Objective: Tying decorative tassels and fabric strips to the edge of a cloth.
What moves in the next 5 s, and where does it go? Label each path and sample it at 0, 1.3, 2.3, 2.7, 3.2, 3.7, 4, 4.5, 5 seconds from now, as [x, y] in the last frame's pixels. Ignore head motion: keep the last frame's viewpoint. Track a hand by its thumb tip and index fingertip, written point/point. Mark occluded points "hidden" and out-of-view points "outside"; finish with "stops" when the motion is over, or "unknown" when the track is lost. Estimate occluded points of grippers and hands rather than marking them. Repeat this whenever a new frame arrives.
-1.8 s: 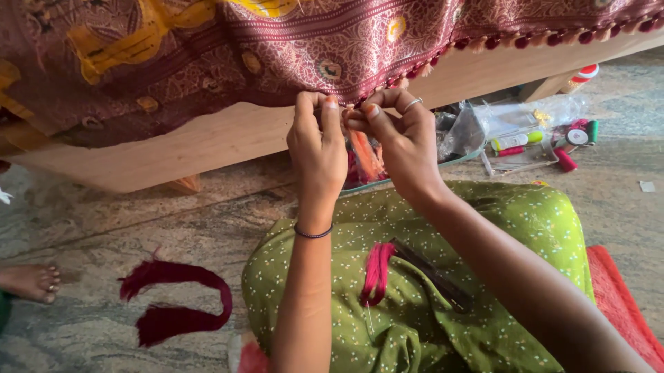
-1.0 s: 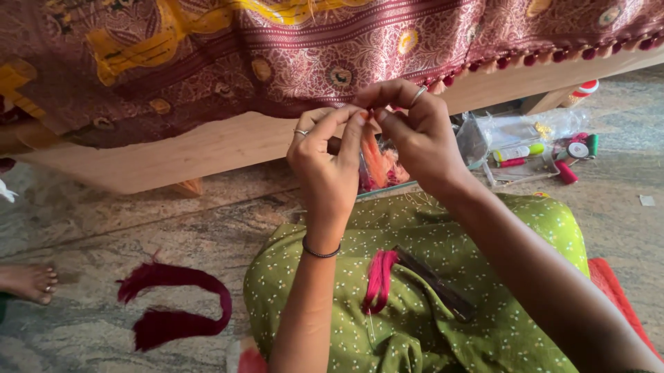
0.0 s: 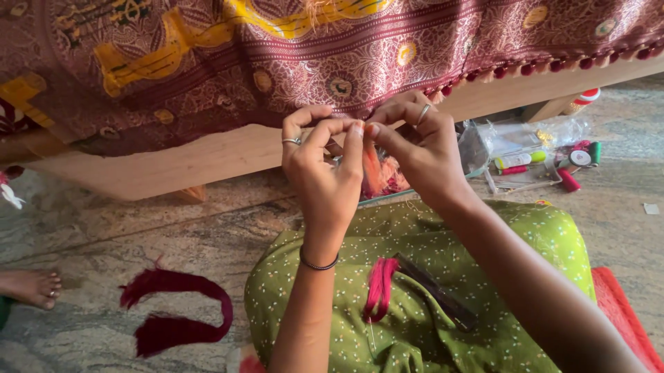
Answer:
peach thread bundle: [371, 166] [368, 168] [366, 188] [358, 154] [366, 185] [362, 176] [368, 180] [356, 143] [376, 188]
black-handled scissors: hidden hidden outside outside [460, 212] [448, 201] [446, 198] [480, 190] [488, 144]
maroon and gold patterned cloth: [311, 57] [326, 74] [333, 95] [339, 100] [332, 80] [326, 80] [329, 75] [339, 70] [344, 71]
left hand: [354, 127]/[350, 123] [324, 125]/[345, 130] [356, 112]/[331, 121] [342, 132]/[336, 136] [335, 135]/[342, 139] [336, 136]/[341, 143] [337, 136]/[341, 143] [351, 115]/[357, 139] [359, 133]/[371, 134]
right hand: [372, 130]/[371, 128] [389, 134]/[388, 133] outside outside [497, 257]/[494, 255] [482, 238]/[486, 245] [476, 239]/[485, 243] [504, 230]/[510, 230] [520, 191]/[546, 172]

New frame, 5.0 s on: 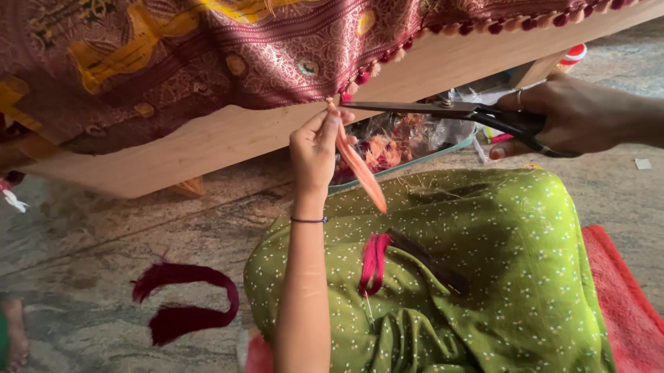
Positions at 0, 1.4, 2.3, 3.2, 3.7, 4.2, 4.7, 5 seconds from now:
peach thread bundle: [358, 166] [346, 161] [343, 159] [368, 188] [453, 213] [460, 211] stops
black-handled scissors: [464, 110] [433, 101] [510, 257] hidden hidden [477, 354] stops
maroon and gold patterned cloth: [285, 47] [279, 56] [290, 72] [290, 72] [290, 72] [290, 72] [277, 34] [284, 29]
left hand: [334, 113]/[347, 113] [330, 118]/[341, 111] [327, 131]/[339, 128] [319, 146]/[330, 139] [332, 142]/[327, 139] [306, 114]/[302, 99] [325, 93]/[348, 91] [325, 94]/[347, 88]
right hand: [497, 153]/[522, 132] [464, 147]/[494, 111] [534, 282]/[520, 261] [421, 221]/[430, 227] [514, 237]/[523, 243] [515, 228]/[523, 235] [511, 224]/[518, 232] [511, 221]/[521, 229]

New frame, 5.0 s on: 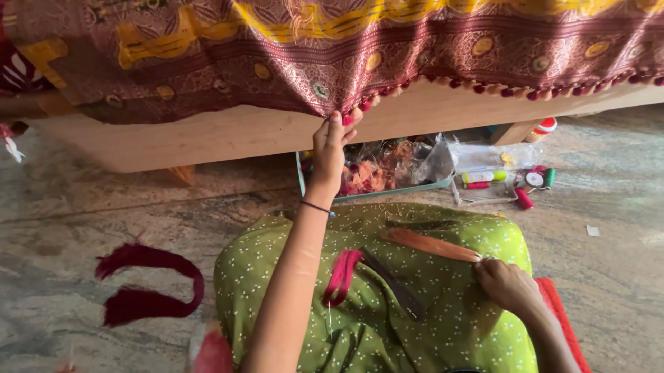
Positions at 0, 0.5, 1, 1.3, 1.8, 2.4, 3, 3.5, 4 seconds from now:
peach thread bundle: [433, 245] [437, 242] [440, 246] [440, 246] [436, 246] [447, 250] [324, 256] [291, 249] [291, 249]
crimson thread bundle with needle: [340, 276] [340, 276] [340, 276] [340, 276] [340, 276] [340, 276] [340, 276] [335, 280] [304, 171]
maroon and gold patterned cloth: [311, 50] [319, 75] stops
left hand: [334, 113]/[354, 113] [326, 194]/[317, 181] [319, 235]/[303, 224] [319, 235]/[304, 228] [317, 236]/[305, 228] [323, 232]/[311, 220] [252, 232]/[239, 227] [269, 194]/[266, 187] [302, 119]/[294, 133]
right hand: [478, 265]/[486, 275] [482, 262]/[488, 270] [490, 268]/[495, 276] [490, 267]/[494, 276] [487, 268]/[492, 276] [502, 269]/[503, 281] [323, 308]/[313, 288] [346, 325]/[342, 326] [320, 191]/[312, 185]

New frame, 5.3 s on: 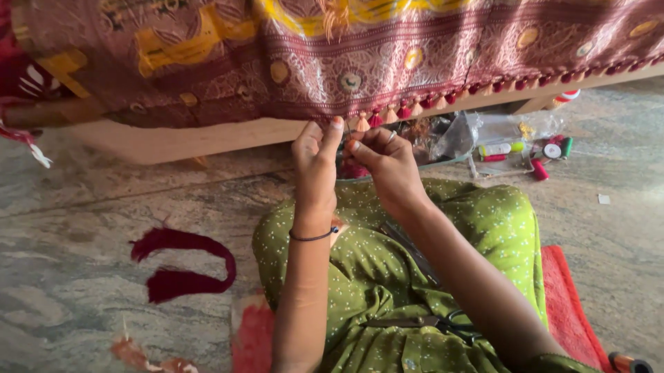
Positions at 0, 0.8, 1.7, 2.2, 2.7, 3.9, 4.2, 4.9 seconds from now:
crimson thread bundle with needle: [356, 166] [355, 172] [351, 166] [352, 168] [345, 169] [359, 159] [355, 162] [359, 147]
maroon and gold patterned cloth: [337, 52] [338, 72] [335, 59] [337, 57] [331, 51] [336, 45] [333, 44] [328, 36]
left hand: [336, 119]/[346, 121] [332, 124]/[343, 134] [336, 122]/[347, 124] [338, 128]/[340, 137] [329, 130]/[337, 132] [341, 125]/[352, 102] [345, 124]/[355, 110] [341, 128]/[353, 120]
right hand: [355, 143]/[355, 145] [353, 143]/[349, 144] [354, 141]/[352, 136] [350, 138]/[346, 131] [349, 135]/[343, 130] [357, 101]/[353, 93] [358, 95]/[356, 87] [361, 79]/[360, 77]

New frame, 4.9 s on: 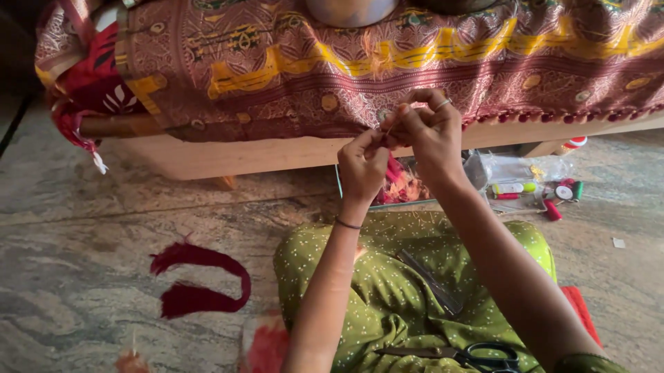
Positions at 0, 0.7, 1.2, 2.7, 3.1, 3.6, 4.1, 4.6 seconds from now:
crimson thread bundle with needle: [393, 166] [399, 109] [389, 174] [393, 176] [402, 182] [409, 168] [409, 175] [402, 175]
dark comb: [430, 282] [430, 282] [430, 282] [430, 282] [430, 282] [430, 282] [422, 244] [458, 174]
maroon and gold patterned cloth: [368, 70] [365, 79] [370, 75] [363, 79] [340, 81] [357, 78] [348, 81] [343, 81]
left hand: [381, 148]/[392, 141] [385, 148]/[394, 145] [381, 150]/[370, 147] [394, 150]/[394, 154] [390, 168]/[378, 150] [404, 147]/[417, 146] [398, 152]/[405, 152] [391, 150]/[402, 149]
right hand: [405, 105]/[403, 104] [436, 36]/[438, 35] [410, 206]/[398, 206] [396, 169]/[389, 151] [397, 149]/[397, 162] [413, 189]/[420, 175] [434, 248]/[432, 247] [463, 183]/[455, 180]

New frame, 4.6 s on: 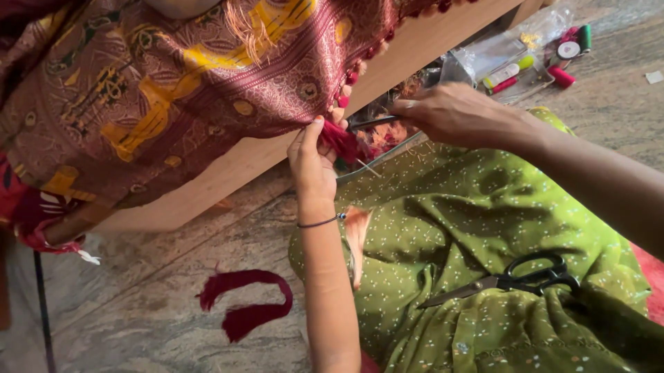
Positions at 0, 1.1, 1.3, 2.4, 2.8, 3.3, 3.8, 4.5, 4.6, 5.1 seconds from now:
crimson thread bundle with needle: [340, 142] [330, 136] [334, 138] [332, 151] [324, 146] [329, 155] [325, 145] [324, 137] [323, 136] [315, 132]
dark comb: [389, 119] [396, 114] [403, 107] [423, 217] stops
maroon and gold patterned cloth: [228, 75] [230, 58] [244, 59] [256, 54] [248, 49] [261, 55] [247, 56] [259, 37] [258, 39] [308, 9]
left hand: [317, 121]/[328, 115] [311, 120]/[319, 128] [319, 120]/[319, 147] [321, 139]/[329, 135] [308, 148]/[300, 126] [315, 129]/[324, 124] [310, 126]/[315, 128] [312, 125]/[310, 124] stops
right hand: [406, 122]/[400, 119] [385, 123]/[369, 114] [372, 102]/[359, 103] [367, 156]/[345, 142] [319, 135]/[318, 144] [330, 141]/[324, 149] [266, 6]/outside [430, 177]/[445, 169] unknown

